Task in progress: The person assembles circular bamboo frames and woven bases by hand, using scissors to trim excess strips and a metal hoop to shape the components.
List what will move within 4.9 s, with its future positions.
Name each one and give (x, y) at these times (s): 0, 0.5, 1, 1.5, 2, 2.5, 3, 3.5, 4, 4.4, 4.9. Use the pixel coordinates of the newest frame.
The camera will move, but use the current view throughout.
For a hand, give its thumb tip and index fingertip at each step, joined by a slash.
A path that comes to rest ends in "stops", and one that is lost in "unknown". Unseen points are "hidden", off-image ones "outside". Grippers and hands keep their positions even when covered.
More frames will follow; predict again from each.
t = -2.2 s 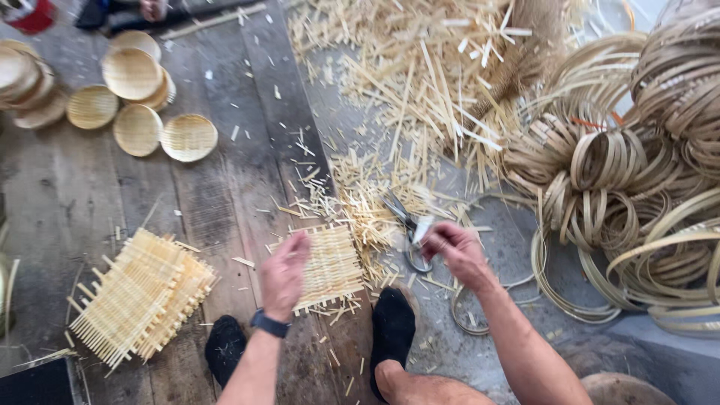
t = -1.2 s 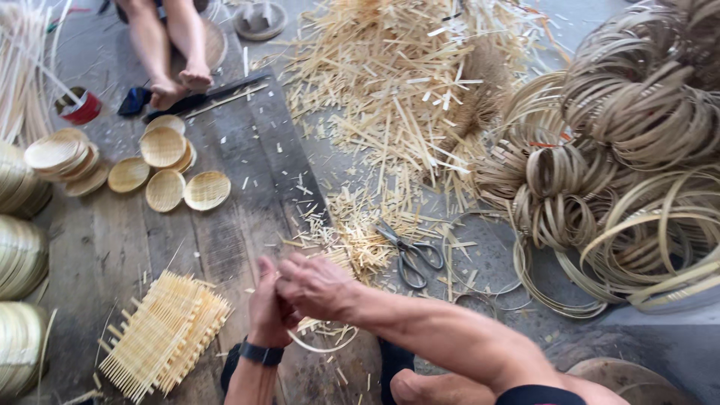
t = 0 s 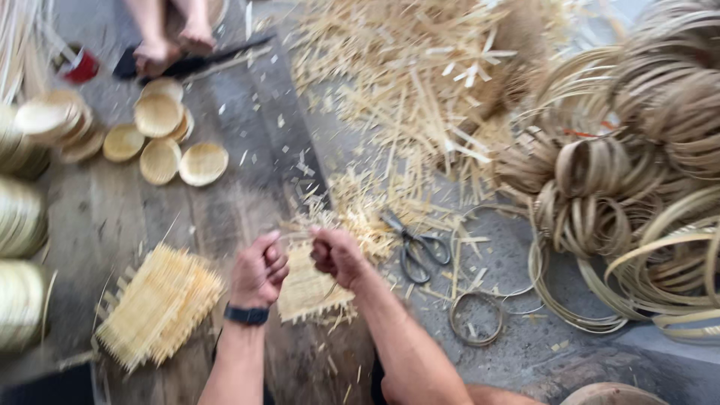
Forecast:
thin bamboo ring: (296, 239) (299, 267) (313, 268) (314, 269) (314, 272) (317, 272) (322, 273) (322, 273) (321, 275) (315, 268) (306, 276)
woven bamboo mat: (312, 283) (312, 283) (312, 283) (312, 283) (312, 283) (311, 268) (318, 270) (318, 270) (317, 270) (314, 262) (303, 274)
wooden disc with block handle: (403, 309) (403, 309) (403, 309) (403, 309) (403, 309) (403, 309) (403, 309) (403, 309) (403, 309) (403, 309) (315, 280)
left hand: (272, 235)/(263, 249) (269, 258)/(270, 255) (289, 273)/(285, 264) (290, 272)/(286, 267) (290, 275)/(287, 270) (295, 265)/(294, 263) (314, 246)/(315, 246) (318, 244)/(316, 253) (316, 247)/(315, 254) (316, 256)/(312, 244) (317, 291)/(305, 268)
right hand: (312, 229)/(327, 249) (322, 244)/(322, 246) (335, 260)/(338, 256) (335, 260)/(340, 255) (335, 260)/(339, 255) (335, 261)/(343, 267) (318, 294)/(316, 301) (326, 293)/(320, 305) (330, 249)/(336, 261) (385, 196)/(394, 200) (411, 268)/(419, 249)

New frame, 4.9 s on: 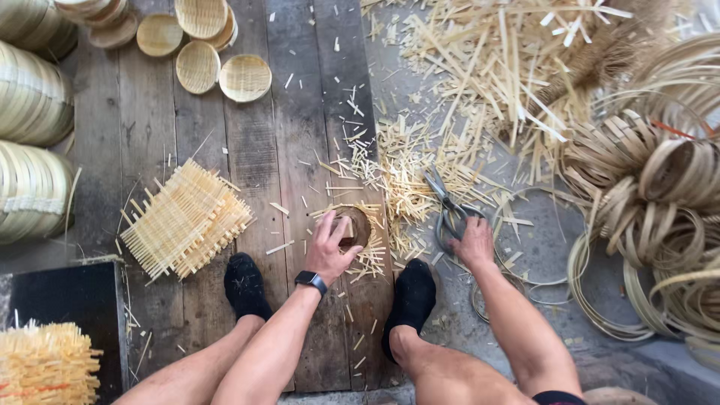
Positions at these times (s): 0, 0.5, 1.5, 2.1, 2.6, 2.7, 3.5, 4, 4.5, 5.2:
large metal scissors: (449, 207) (447, 241) (420, 229) (423, 223) (411, 221) (423, 221) (408, 225) (411, 225) (414, 225) (407, 225)
thin bamboo ring: (347, 228) (349, 207) (365, 215) (368, 222) (370, 225) (365, 224) stops
woven bamboo mat: (347, 228) (353, 202) (366, 209) (369, 217) (371, 220) (366, 219) (364, 221) stops
wooden disc with block handle: (347, 228) (349, 208) (365, 219) (368, 225) (368, 226) (365, 225) (364, 227) stops
left hand: (355, 247)/(348, 221) (358, 215)/(344, 191) (378, 222)/(355, 208) (375, 232)/(365, 209) (359, 235)/(374, 210) (364, 237)/(366, 209) (357, 232)/(372, 211) (370, 237)/(361, 210) (373, 243)/(367, 213) (363, 242)/(380, 225)
right hand: (454, 238)/(468, 221) (440, 258)/(453, 252) (432, 236)/(445, 233) (437, 228)/(451, 218) (432, 226)/(444, 218) (439, 223)/(450, 220) (426, 231)/(439, 223) (436, 225)/(442, 222) (430, 226)/(441, 220) (428, 228)/(439, 221)

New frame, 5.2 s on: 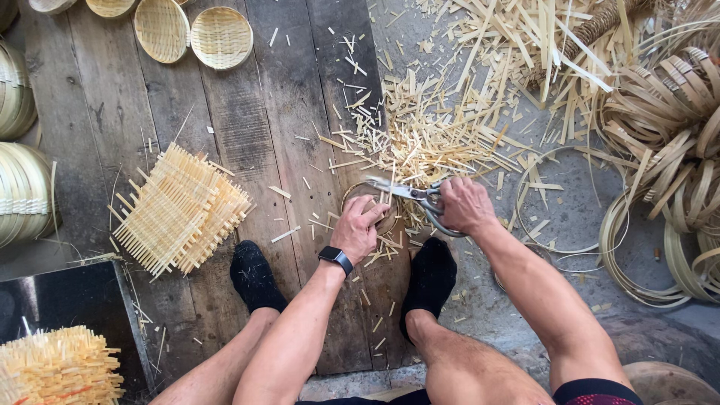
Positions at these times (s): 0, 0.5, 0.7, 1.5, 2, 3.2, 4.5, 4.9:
large metal scissors: (417, 196) (472, 172) stops
thin bamboo ring: (369, 209) (374, 213) (390, 224) (383, 221) (380, 215) outside stops
woven bamboo mat: (369, 209) (374, 213) (390, 224) (383, 221) (380, 215) outside stops
wooden disc with block handle: (370, 210) (375, 218) (393, 227) (385, 221) (386, 224) hidden hidden hidden
thin metal hoop: hidden hidden (392, 223) (385, 222) (382, 217) (365, 223) (361, 212) (354, 210)
woven bamboo mat: (170, 208) (170, 208) (170, 208) (170, 208) (170, 208) (170, 208) (180, 205) (160, 157)
left hand: (369, 226)/(387, 207) (363, 204)/(356, 190) (377, 213)/(371, 203) (365, 223)/(371, 222) (369, 222)/(366, 209) (353, 219)/(347, 210) (214, 251)/(177, 222) (189, 218)/(181, 186)
right hand: (440, 202)/(453, 194) (440, 205)/(448, 188) (406, 206)/(409, 204) (407, 225)/(409, 228) (392, 226)/(409, 212) (385, 212)/(382, 221) (391, 220)/(387, 227) (395, 207)/(389, 208)

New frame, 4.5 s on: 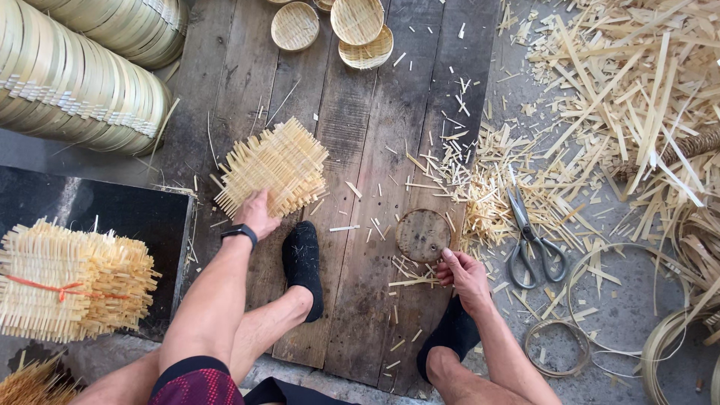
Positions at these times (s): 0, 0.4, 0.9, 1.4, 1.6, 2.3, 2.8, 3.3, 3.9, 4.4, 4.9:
woven bamboo mat: (273, 169) (300, 121) (425, 238) (429, 230) (433, 229) (441, 233) stops
thin bamboo ring: (556, 348) (556, 348) (556, 348) (556, 348) (572, 351) (572, 325) (485, 276) (452, 300) (483, 223) (457, 237) (432, 225)
thin bamboo ring: (556, 348) (556, 348) (556, 348) (556, 348) (571, 351) (562, 322) (551, 324) stops
left hand: (282, 219)/(263, 182) (291, 179)/(302, 150) (394, 235)/(373, 206) (400, 229)/(397, 219) (403, 227)/(393, 211) (422, 204)/(406, 182) (487, 239)/(491, 242) (465, 220)/(452, 258) (451, 188)/(465, 210) (437, 208)/(429, 223) (408, 198)/(411, 205)
right hand: (448, 253)/(440, 259) (459, 243)/(450, 242) (446, 244)/(451, 238) (519, 250)/(526, 243) (567, 300)/(575, 301) (548, 318)/(557, 322) (517, 267)/(529, 252) (465, 267)/(470, 263) (532, 229)/(514, 232) (490, 221)/(481, 247) (462, 230)/(462, 230)

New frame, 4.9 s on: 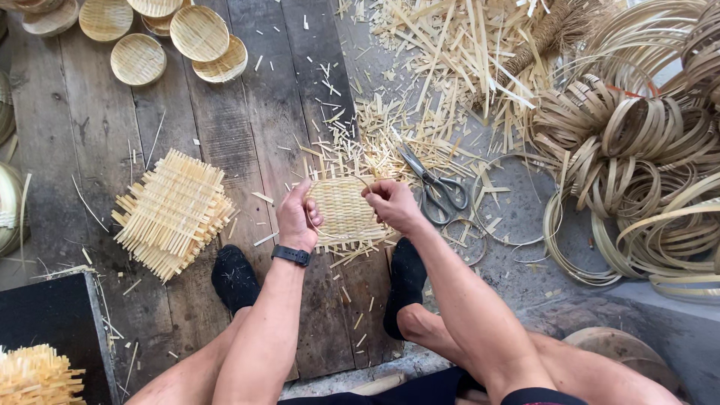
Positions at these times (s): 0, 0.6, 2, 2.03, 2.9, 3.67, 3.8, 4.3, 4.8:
wooden disc with block handle: hidden hidden (418, 250) (418, 250) (418, 250) (418, 250) (418, 250) (418, 250) (324, 222)
woven bamboo mat: (343, 210) (343, 210) (364, 201) (366, 200) (355, 194) (340, 206) (338, 211) (351, 187) (334, 210)
thin bamboo ring: (339, 202) (342, 211) (359, 209) (358, 208) (348, 199) (338, 211) (337, 216) (347, 195) (329, 216)
left hand: (306, 186)/(310, 191) (317, 211)/(311, 208) (335, 199)/(331, 191) (341, 195)/(338, 186) (343, 166)/(342, 166) (312, 196)/(307, 199) (315, 196)/(315, 202) (342, 196)/(336, 187) (336, 229)/(324, 206)
right hand: (364, 195)/(365, 196) (369, 203)/(371, 199) (385, 191)/(393, 200) (379, 199)/(386, 212) (363, 170)/(371, 177) (322, 175)/(334, 178) (323, 178)/(337, 183) (443, 158)/(452, 156) (432, 215)/(442, 192)

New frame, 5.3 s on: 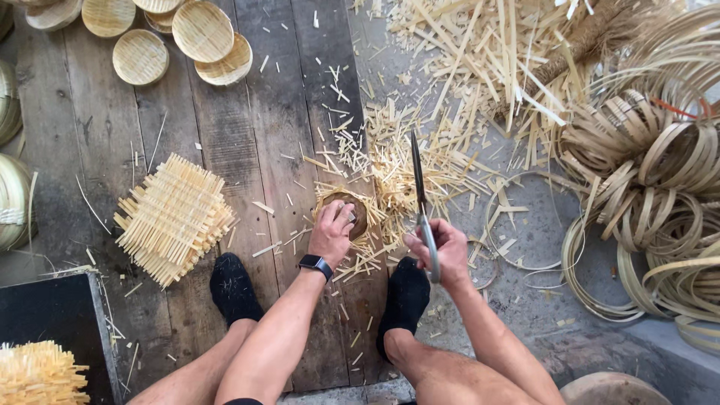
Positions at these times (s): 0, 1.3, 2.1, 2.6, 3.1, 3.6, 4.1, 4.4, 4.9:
large metal scissors: (424, 216) (404, 217) (406, 217) (402, 217) (397, 217) (401, 219) (408, 222) (401, 220) (410, 225)
wooden disc with block handle: (342, 216) (354, 219) (350, 220) (349, 221) (349, 227) (349, 229) stops
woven bamboo mat: (343, 213) (355, 212) (352, 214) (352, 215) (350, 218) (351, 220) stops
thin bamboo ring: (342, 216) (355, 217) (352, 217) (352, 218) (350, 220) (351, 222) stops
left hand: (349, 228)/(352, 206) (362, 230)/(347, 208) (367, 231)/(363, 216) (356, 236)/(365, 217) (365, 231)/(349, 214) (355, 234)/(351, 212) (360, 235)/(349, 208) (364, 238)/(355, 212) (347, 240)/(367, 215)
right hand: (408, 239)/(418, 236) (427, 225)/(432, 214) (416, 230)/(432, 214) (414, 234)/(432, 212) (414, 229)/(428, 218) (421, 225)/(432, 219) (428, 225)/(438, 226) (420, 234)/(434, 214) (428, 235)/(437, 221)

